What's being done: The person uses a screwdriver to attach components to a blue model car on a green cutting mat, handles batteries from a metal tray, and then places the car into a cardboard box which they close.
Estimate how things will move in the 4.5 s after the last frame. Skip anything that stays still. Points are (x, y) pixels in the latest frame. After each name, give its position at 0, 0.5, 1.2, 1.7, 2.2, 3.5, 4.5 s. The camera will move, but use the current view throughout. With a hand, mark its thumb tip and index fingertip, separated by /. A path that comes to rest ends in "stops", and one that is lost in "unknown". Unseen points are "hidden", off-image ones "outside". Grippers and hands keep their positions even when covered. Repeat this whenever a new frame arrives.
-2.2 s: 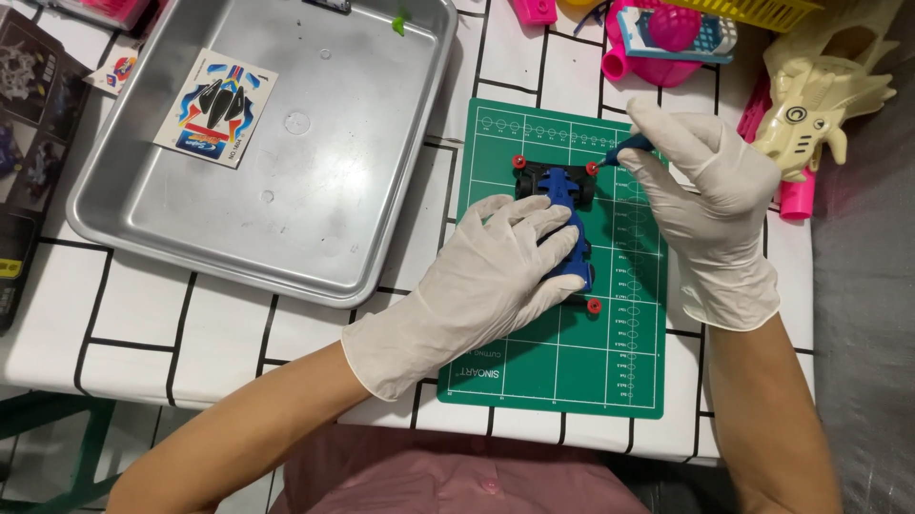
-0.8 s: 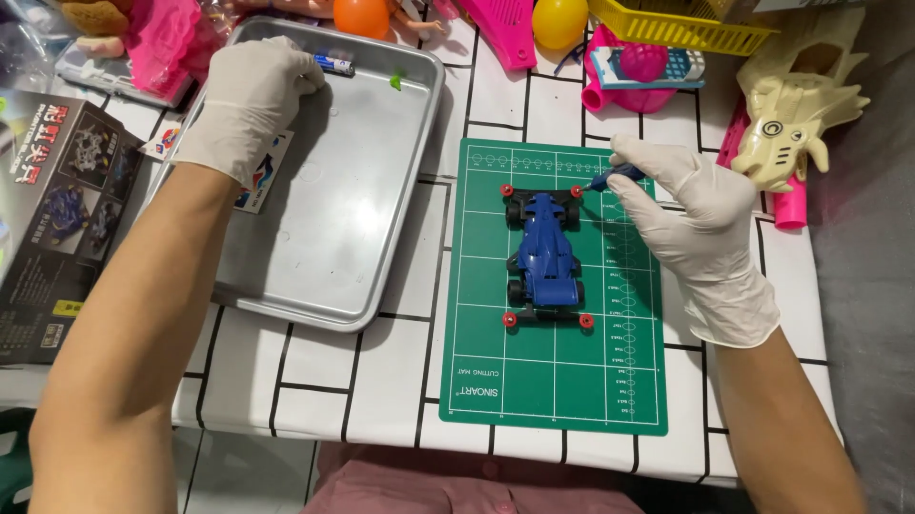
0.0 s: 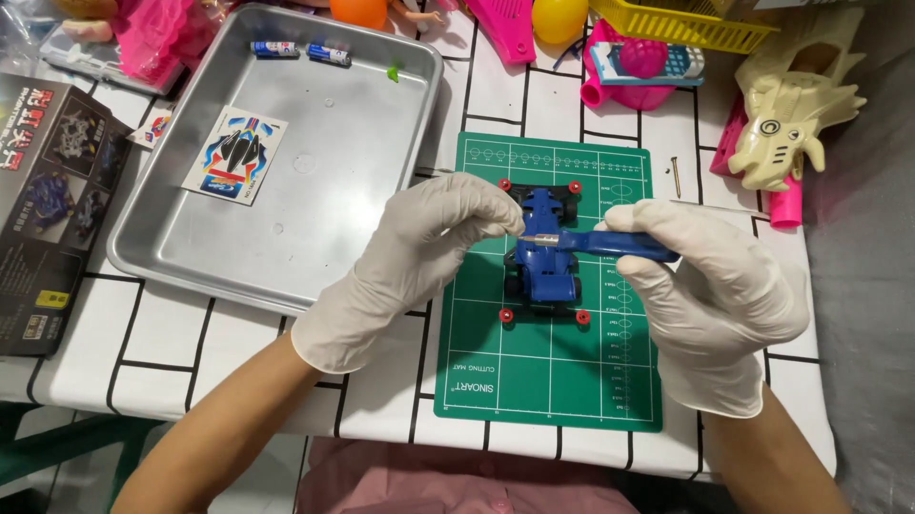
blue screwdriver: (603, 244) (597, 253) (590, 252) (588, 253) (572, 259) (574, 253) (629, 309)
left hand: (499, 218)/(502, 218) (511, 228)/(522, 234) (510, 223)/(523, 232) (510, 224)/(524, 233) (507, 221)/(523, 236) (510, 223)/(536, 232) (577, 339)/(592, 281)
right hand: (616, 260)/(639, 214) (623, 278)/(627, 224) (612, 267)/(631, 237) (613, 264)/(631, 235) (588, 276)/(604, 254) (572, 259)/(585, 231) (631, 310)/(655, 274)

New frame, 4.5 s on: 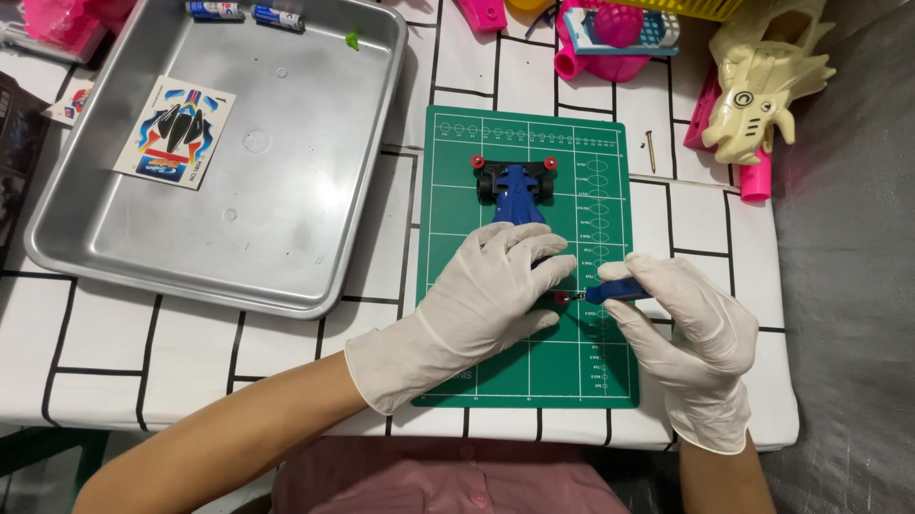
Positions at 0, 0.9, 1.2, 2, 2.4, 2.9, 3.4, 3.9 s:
left hand: (554, 322)/(568, 263) (557, 319)/(565, 269) (564, 310)/(562, 280) (554, 309)/(560, 293) (559, 299)/(560, 295) stops
right hand: (609, 292)/(633, 255) (597, 290)/(618, 260) (594, 291)/(615, 263) (595, 296)/(621, 268) (594, 296)/(619, 268) (591, 298)/(619, 270) (600, 301)/(622, 270) (612, 287)/(619, 274)

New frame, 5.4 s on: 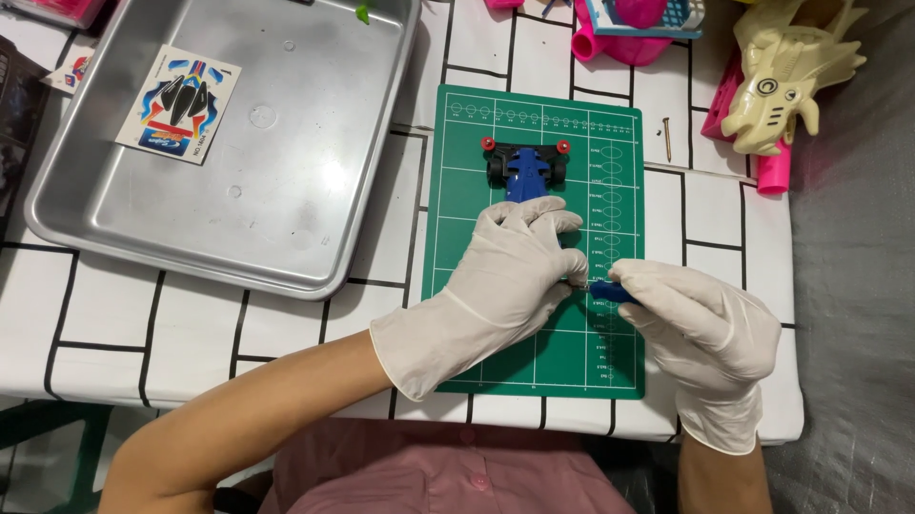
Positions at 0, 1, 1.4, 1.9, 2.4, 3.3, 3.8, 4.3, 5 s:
blue screwdriver: (608, 291) (607, 295) (607, 293) (607, 295) (614, 299) (663, 284) (661, 250) (533, 198) (308, 93)
left hand: (564, 291)/(577, 284) (569, 285)/(574, 288) (568, 288)/(574, 287) (568, 290)/(573, 289) (564, 289)/(573, 288) (567, 294)/(574, 287) (627, 298)/(628, 208) (536, 182)/(559, 157) (314, 97)/(307, 73)
right hand: (619, 293)/(628, 278) (620, 301)/(625, 274) (615, 292)/(630, 274) (613, 296)/(627, 270) (609, 318)/(630, 275) (678, 281)/(702, 251) (666, 268)/(693, 255) (647, 220)/(656, 205) (737, 151)/(773, 106)

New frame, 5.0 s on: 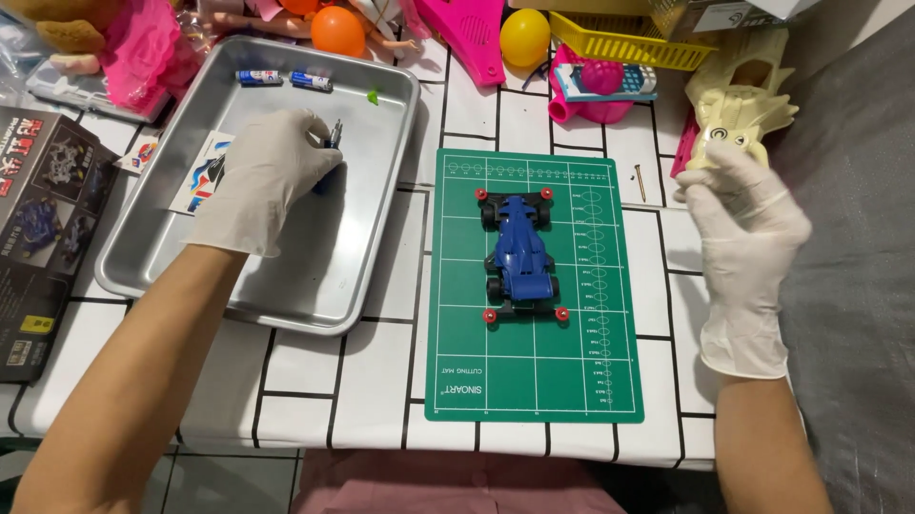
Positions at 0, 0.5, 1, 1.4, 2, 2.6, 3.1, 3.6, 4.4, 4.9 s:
blue model car: (520, 254) (520, 254) (520, 254) (520, 254) (520, 254) (511, 253) (510, 249) (617, 232) (509, 215) (494, 214)
gray cardboard box bottom: hidden outside (798, 9) (583, 122) (354, 101) (353, 117) (352, 119) (440, 152) (521, 259) (519, 253)
small blue car spoiler: (530, 287) (530, 287) (530, 287) (530, 287) (530, 287) (524, 282) (523, 276) (630, 269) (525, 244) (509, 243)
left hand: (332, 159)/(326, 141) (334, 131)/(325, 108) (443, 166)/(434, 115) (507, 178)/(456, 103) (271, 128)/(205, 34) (279, 134)/(238, 58) (274, 139)/(235, 64) (382, 194)/(345, 113) (454, 255)/(449, 196) (453, 255)/(454, 210)
right hand: (689, 182)/(710, 144) (776, 29)/(809, 27) (741, 66)/(753, 55) (537, 277)/(554, 265) (551, 322)/(560, 197) (528, 335)/(476, 188) (528, 325)/(477, 194) (610, 320)/(593, 160) (523, 294)/(472, 140) (503, 287)/(463, 148)

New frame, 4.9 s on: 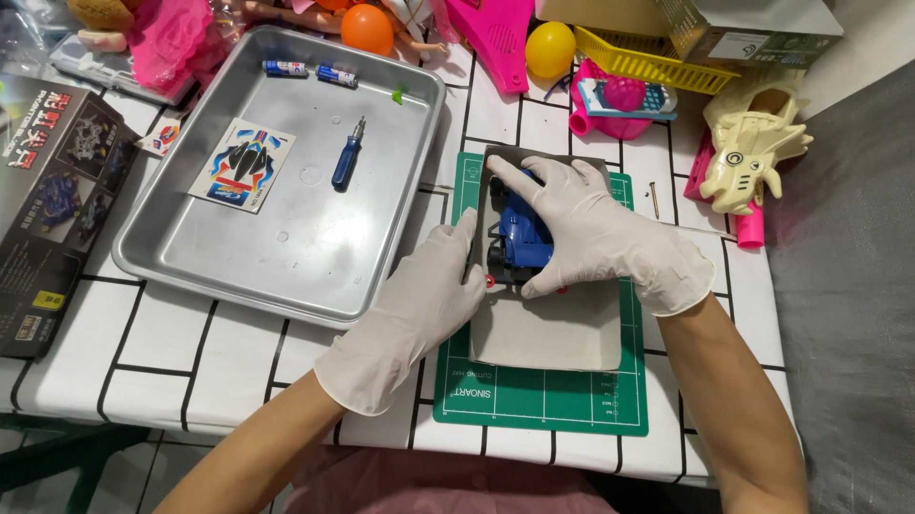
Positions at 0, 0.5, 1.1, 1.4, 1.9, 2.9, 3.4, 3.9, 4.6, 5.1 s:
small blue car spoiler: (530, 256) (524, 281) (517, 310) (517, 310) (511, 305) (532, 246) (528, 249) (529, 248) (524, 249) (521, 250)
left hand: (474, 264)/(477, 219) (489, 270)/(468, 213) (260, 192)/(278, 113) (268, 199)/(279, 123) (267, 194)/(269, 123) (515, 257)/(526, 246) (519, 259)/(520, 254) (526, 265)/(522, 257) (526, 277)/(524, 257) (283, 154)/(311, 93)
right hand: (521, 299)/(491, 159) (531, 304)/(501, 163) (623, 251)/(628, 195) (631, 249)/(634, 199) (522, 311)/(542, 314) (545, 253)/(536, 246) (540, 254)/(531, 246) (536, 250)/(527, 250) (538, 248)/(530, 254) (534, 272)/(533, 240)

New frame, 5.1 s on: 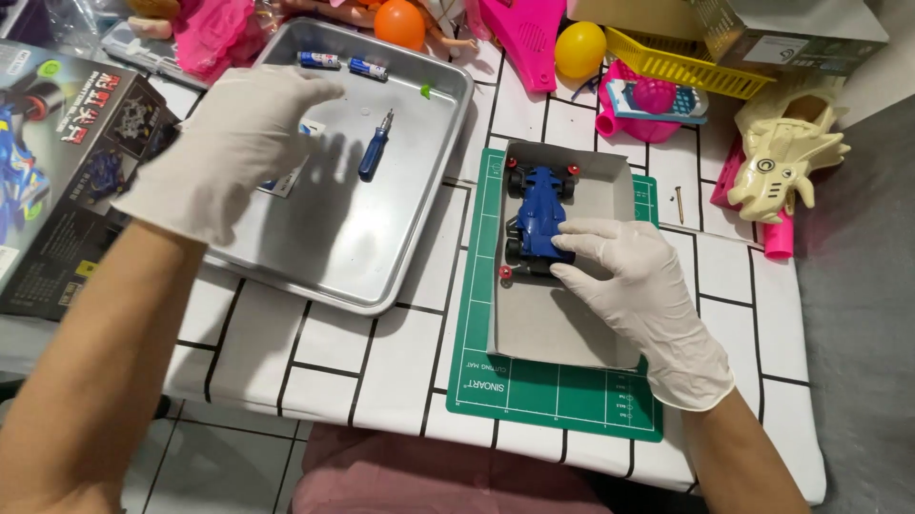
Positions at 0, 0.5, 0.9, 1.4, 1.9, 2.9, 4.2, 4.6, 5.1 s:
printed Mars Adventurer box lid: (789, 30) (789, 30) (789, 30) (779, 31) (907, 46) (623, 221) (587, 247) (596, 251) (593, 265)
colorful sticker sheet: (290, 164) (278, 166) (513, 184) (575, 306) (598, 316) hidden hidden hidden hidden
left hand: (313, 142)/(343, 84) (281, 136)/(284, 123) (439, 154)/(456, 141) (533, 275)/(535, 255) (568, 274)/(573, 248) (550, 198)/(559, 172) (569, 153)/(527, 154) (566, 161)/(525, 162) (577, 187)/(545, 173)
right hand: (552, 270)/(554, 238) (642, 235)/(666, 190) (778, 153)/(813, 119) (783, 83)/(789, 6) outside (804, 150)/(762, 89) (645, 190)/(661, 147) (631, 184)/(641, 143) (616, 151)/(617, 155)

